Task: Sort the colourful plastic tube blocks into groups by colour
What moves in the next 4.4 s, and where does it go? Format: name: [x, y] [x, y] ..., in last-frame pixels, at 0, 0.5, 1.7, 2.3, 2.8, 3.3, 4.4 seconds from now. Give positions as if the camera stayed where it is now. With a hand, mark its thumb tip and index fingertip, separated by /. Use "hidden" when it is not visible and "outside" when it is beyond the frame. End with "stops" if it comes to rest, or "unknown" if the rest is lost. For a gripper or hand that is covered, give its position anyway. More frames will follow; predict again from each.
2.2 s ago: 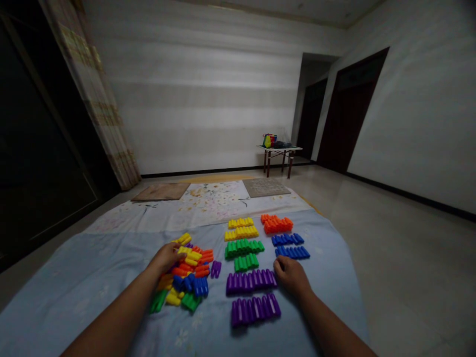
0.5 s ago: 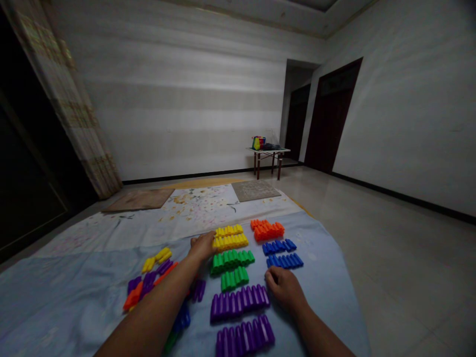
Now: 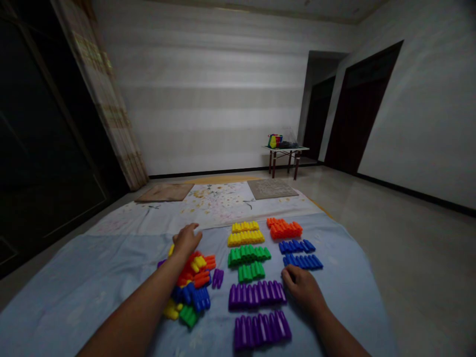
yellow tube block: hidden hidden [223, 229] [237, 224] stops
yellow tube block: [171, 250] [171, 250] [171, 250] [171, 250] hidden hidden [229, 236]

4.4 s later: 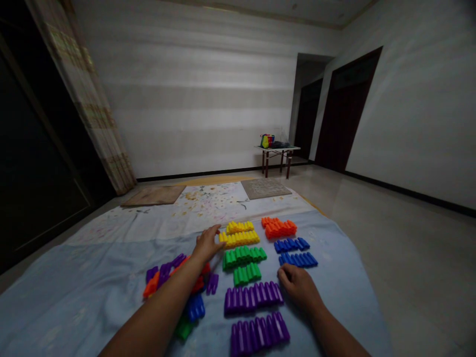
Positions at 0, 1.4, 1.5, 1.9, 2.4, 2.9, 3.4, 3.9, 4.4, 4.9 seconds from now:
yellow tube block: [193, 267] [193, 267] [193, 267] [193, 267] [193, 267] [192, 268] [203, 249] [232, 220] [247, 221] [234, 225]
left hand: [222, 243]/[220, 227] [186, 289]/[189, 283] [185, 289]/[188, 283] [184, 289]/[187, 279] [182, 270]/[194, 259] [183, 270]/[189, 271] [197, 251]/[196, 254] [232, 220]/[225, 217] [249, 220]/[243, 219] [233, 216]/[233, 214]
right hand: [281, 271]/[282, 282] [281, 275]/[282, 284] [281, 276]/[281, 282] [289, 285]/[286, 288] stops

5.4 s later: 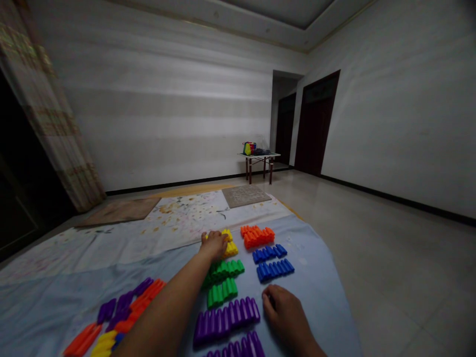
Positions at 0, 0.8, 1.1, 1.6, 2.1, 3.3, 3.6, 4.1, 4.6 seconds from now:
orange tube block: hidden hidden hidden hidden hidden [149, 298] [153, 297] [154, 293] [189, 280]
left hand: [227, 242]/[228, 238] [148, 273]/[152, 269] [138, 294]/[141, 294] [102, 351]/[111, 341] [120, 344]/[129, 330] [136, 325]/[144, 305] [147, 327]/[153, 303] [156, 299]/[158, 284] [192, 286]/[190, 279]

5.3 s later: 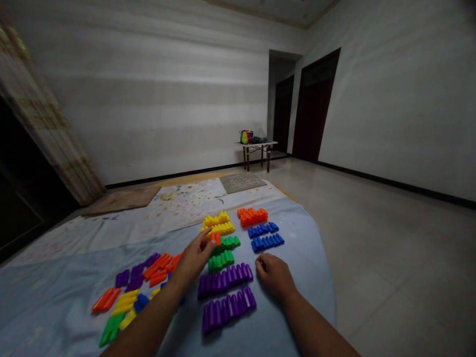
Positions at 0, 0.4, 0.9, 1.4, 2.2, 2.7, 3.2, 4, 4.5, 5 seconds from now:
orange tube block: [215, 239] [229, 220] [245, 209] [244, 209] [241, 214] stops
orange tube block: [106, 299] [106, 299] [106, 299] [106, 299] [106, 299] [106, 299] [106, 302] [106, 307] [106, 310] [109, 307]
left hand: [215, 242]/[213, 231] [230, 220]/[227, 218] [249, 210]/[242, 211] [249, 205]/[242, 209] [149, 257]/[150, 260] [165, 262]/[167, 257] [138, 263]/[141, 260] [117, 294]/[114, 289] [118, 300]/[112, 304] [108, 315]/[118, 298]

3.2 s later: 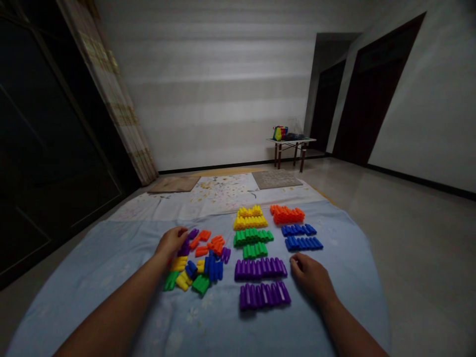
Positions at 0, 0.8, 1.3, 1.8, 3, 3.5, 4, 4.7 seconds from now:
orange tube block: [166, 258] [165, 261] [166, 264] [168, 262] [286, 207] [280, 210] stops
left hand: [187, 234]/[188, 232] [173, 254]/[170, 249] [174, 259]/[169, 260] [169, 267]/[174, 257] [291, 209]/[287, 202] [288, 204]/[285, 195] unknown

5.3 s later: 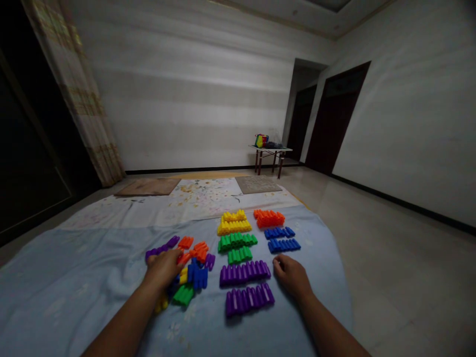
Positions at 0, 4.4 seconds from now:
left hand: [185, 262]/[185, 260] [194, 246]/[195, 242]

